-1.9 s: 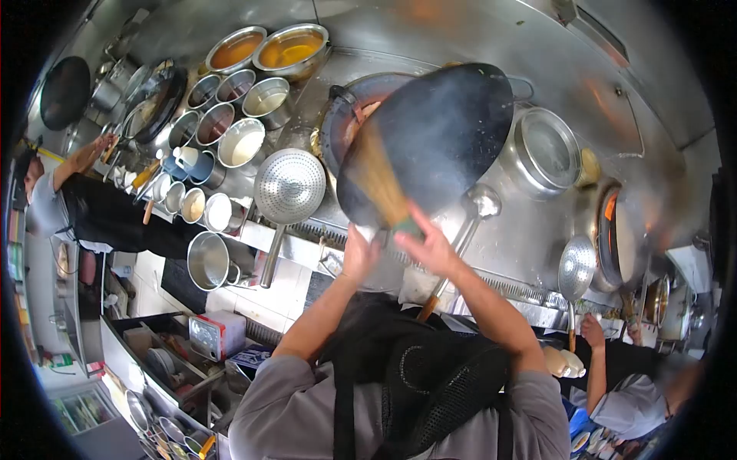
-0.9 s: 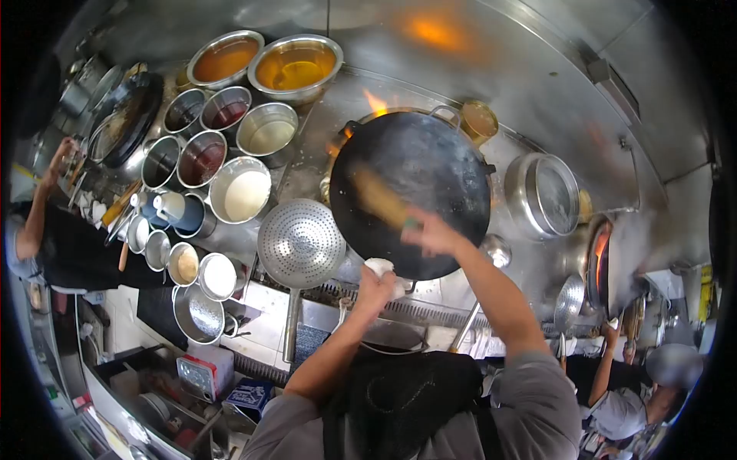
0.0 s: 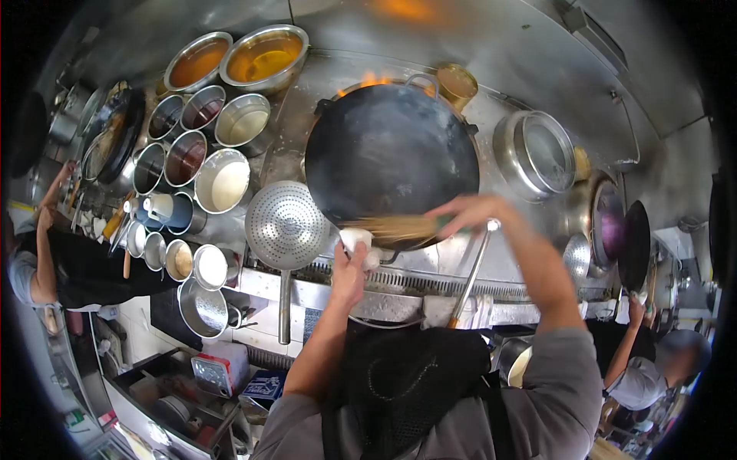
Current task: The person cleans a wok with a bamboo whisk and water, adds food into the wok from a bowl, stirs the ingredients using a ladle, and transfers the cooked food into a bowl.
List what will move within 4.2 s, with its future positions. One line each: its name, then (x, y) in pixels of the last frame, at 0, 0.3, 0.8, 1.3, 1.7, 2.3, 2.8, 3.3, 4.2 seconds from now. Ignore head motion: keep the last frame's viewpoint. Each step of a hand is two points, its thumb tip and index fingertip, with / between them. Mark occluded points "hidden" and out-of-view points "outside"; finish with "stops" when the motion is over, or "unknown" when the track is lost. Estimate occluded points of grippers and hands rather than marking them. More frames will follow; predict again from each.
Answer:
bamboo whisk: (397, 228) (531, 77) (501, 86) (541, 93) (429, 210) (461, 115) (485, 102) (588, 187) (485, 294)
white cloth: (359, 245) (363, 246) (364, 245) (321, 280) (318, 288) stops
left hand: (362, 240)/(359, 231) (366, 240)/(364, 232) (367, 239)/(364, 231) (323, 276)/(313, 260) (318, 297)/(302, 277) (316, 389)/(310, 386) (244, 350)/(233, 345) (312, 323)/(306, 311) (345, 318)/(345, 307)
right hand: (451, 210)/(444, 187) (497, 101)/(532, 96) (475, 115)/(505, 107) (515, 129)/(538, 113) (477, 198)/(473, 172) (459, 156)/(478, 137) (467, 136)/(494, 123) (567, 211)/(583, 209) (464, 285)/(486, 268)

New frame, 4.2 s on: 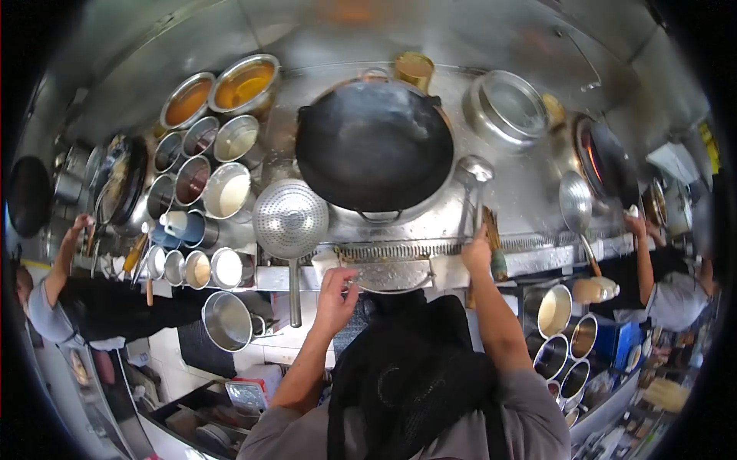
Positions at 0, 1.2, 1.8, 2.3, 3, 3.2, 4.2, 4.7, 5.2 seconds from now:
long steel ladle with wooden handle: (477, 213) (366, 169) (276, 348) (261, 376) (458, 185) (473, 176) (413, 154) (446, 164) (428, 195)
small steel bowl for chopped seasonings: hidden outside outside outside (331, 249) (368, 153) (284, 321) outside outside
left hand: (351, 280)/(349, 269) (315, 442)/(306, 442) outside outside (319, 269)/(308, 258) (340, 179)/(331, 165) (294, 335)/(283, 332) outside outside
right hand: (468, 242)/(484, 220) (379, 232)/(377, 223) (307, 362)/(325, 359) (305, 388)/(303, 380) (487, 229)/(484, 211) (508, 223)/(505, 205) (460, 182)/(451, 166) (487, 179)/(480, 166) (438, 207)/(435, 197)

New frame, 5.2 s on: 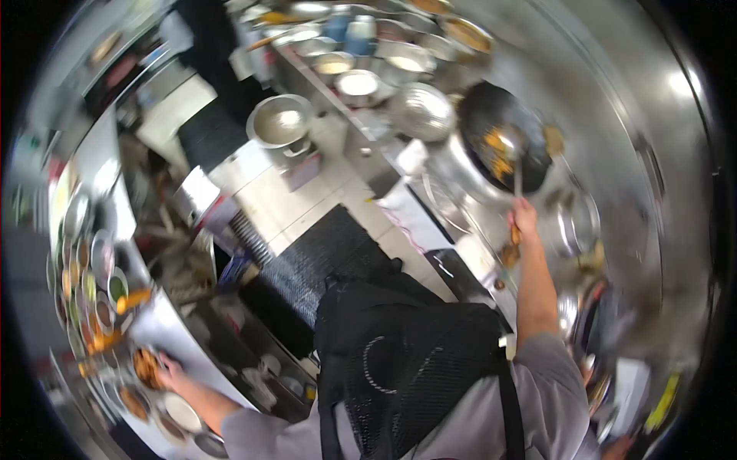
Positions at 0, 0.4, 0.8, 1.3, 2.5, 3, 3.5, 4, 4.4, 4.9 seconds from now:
black wok: (504, 138) (504, 138) (504, 138) (504, 138) (504, 138) (504, 138) (504, 138) (503, 140) (495, 154) (492, 161)
white cloth: (411, 156) (411, 156) (411, 156) (411, 156) (411, 156) (411, 156) (441, 151) (480, 164) (471, 181) (466, 204)
long steel ladle with wooden handle: (517, 184) (520, 181) (529, 180) (544, 195) (541, 169) (537, 190) (522, 158) (544, 190) (531, 210) (518, 210)
small steel bowl for chicken wings: (149, 368) (205, 307) (418, 146) (520, 113) (250, 451) hidden hidden hidden hidden hidden
batch of fried chicken wings: (147, 368) (203, 308) (411, 148) (517, 131) (495, 156) (502, 138) (496, 133) (491, 157) (504, 148) (497, 140)
left hand: (152, 348)/(149, 347) (218, 321)/(222, 314) (394, 173)/(390, 165) (492, 115)/(494, 109) (244, 430)/(251, 416) (404, 160)/(397, 152) (449, 147)/(440, 135) (485, 153)/(485, 162) (483, 170)/(483, 172) (476, 196)/(476, 197)
right hand: (515, 197)/(514, 194) (520, 208)/(524, 201) (538, 218)/(537, 208) (551, 242)/(554, 225) (573, 208)/(568, 187) (551, 235)/(554, 223) (525, 184)/(526, 180) (539, 235)/(547, 223) (554, 262)/(552, 249) (539, 256)/(540, 241)

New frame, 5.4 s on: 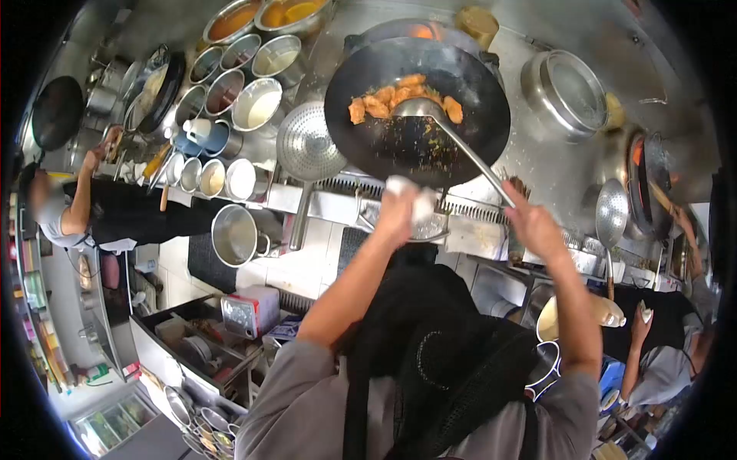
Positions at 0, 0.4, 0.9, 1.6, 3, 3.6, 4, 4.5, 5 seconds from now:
black wok: (417, 113) (409, 148) (415, 125) (413, 37) (420, 90) (423, 118) (421, 93) (426, 105) (419, 102)
white cloth: (412, 198) (391, 239) (410, 225) (402, 151) (371, 181) (399, 188) (370, 195) (406, 181) (383, 190)
long steel ladle with wooden handle: (466, 153) (486, 215) (479, 164) (505, 59) (466, 167) (482, 185) (468, 191) (473, 193) (467, 211)
batch of fried chicken wings: (401, 99) (408, 121) (405, 105) (396, 23) (423, 94) (440, 106) (426, 113) (437, 106) (431, 141)
left hand: (411, 190)/(414, 187) (395, 215)/(400, 210) (416, 208)/(414, 199) (405, 137)/(401, 127) (377, 176)/(369, 156) (402, 168)/(406, 169) (379, 183)/(363, 161) (412, 165)/(415, 165) (384, 178)/(377, 164)
right hand: (515, 213)/(512, 188) (546, 263)/(538, 233) (511, 248)/(516, 220) (504, 145)/(523, 114) (490, 207)/(479, 201) (504, 241)/(497, 211) (498, 236)/(484, 220) (492, 237)/(485, 210) (496, 253)/(487, 233)

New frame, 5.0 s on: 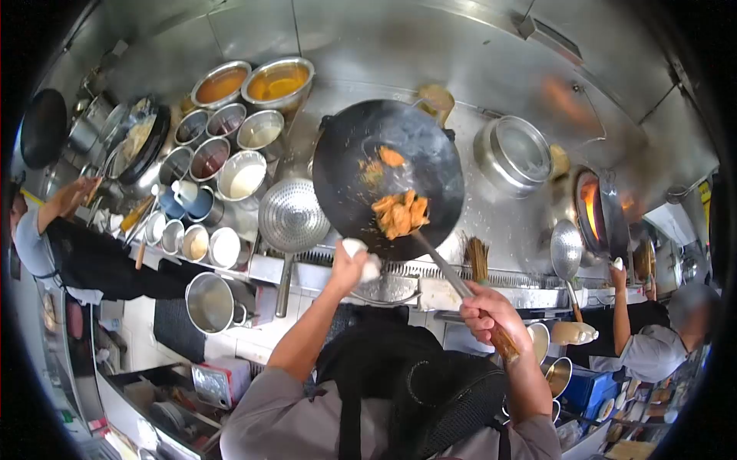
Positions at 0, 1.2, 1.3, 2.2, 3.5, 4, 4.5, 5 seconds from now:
black wok: (388, 179) (387, 175) (385, 163) (382, 174) (389, 165) (383, 179) stops
white cloth: (363, 259) (369, 255) (357, 259) (369, 243) (373, 229) (322, 370) outside outside
long steel ladle with wooden handle: (442, 267) (453, 258) (449, 260) (451, 263) (438, 225) (336, 306) outside outside
batch of fried chicken wings: (401, 214) (412, 196) (407, 204) (412, 199) (386, 157) (251, 335) outside outside
left hand: (363, 248)/(356, 236) (371, 245)/(362, 233) (363, 251)/(351, 232) (370, 233)/(368, 226) (365, 211)/(364, 215) (308, 371)/(306, 377) outside outside
right hand: (470, 295)/(459, 282) (475, 289)/(464, 272) (471, 287)/(460, 272) (471, 301)/(464, 274) (474, 272)/(459, 245) (419, 311)/(385, 293) outside outside

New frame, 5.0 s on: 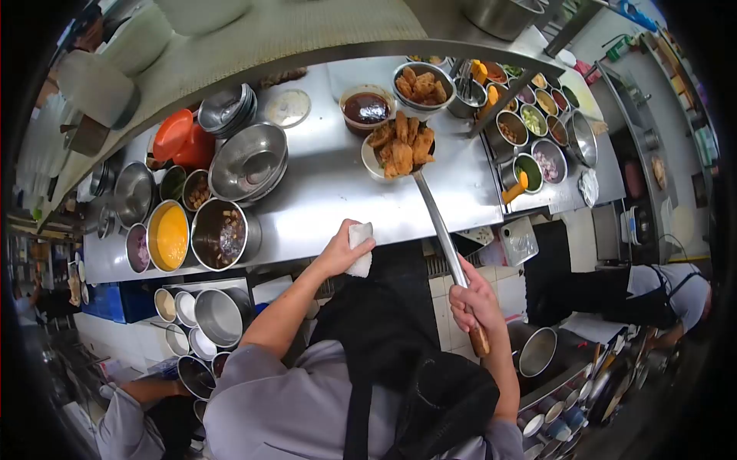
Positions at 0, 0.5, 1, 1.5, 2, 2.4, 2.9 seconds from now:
white cloth: (360, 248) (346, 214) (366, 228) (378, 232) (385, 242) (431, 234) (454, 242)
long steel ladle with wooden handle: (438, 228) (451, 218) (445, 216) (451, 211) (456, 208) (470, 200) (491, 274)
batch of fried chicken wings: (401, 145) (408, 150) (411, 153) (417, 154) stops
left hand: (371, 236)/(356, 222) (360, 206)/(344, 192) (377, 218)/(363, 207) (389, 220)/(376, 211) (397, 231)/(383, 220) (436, 215)/(438, 216) (466, 227)/(468, 234)
right hand: (456, 289)/(456, 252) (466, 281)/(470, 243) (453, 278)/(462, 246) (460, 274)/(469, 242) (465, 274)/(472, 242) (479, 284)/(488, 252) (475, 328)/(497, 297)

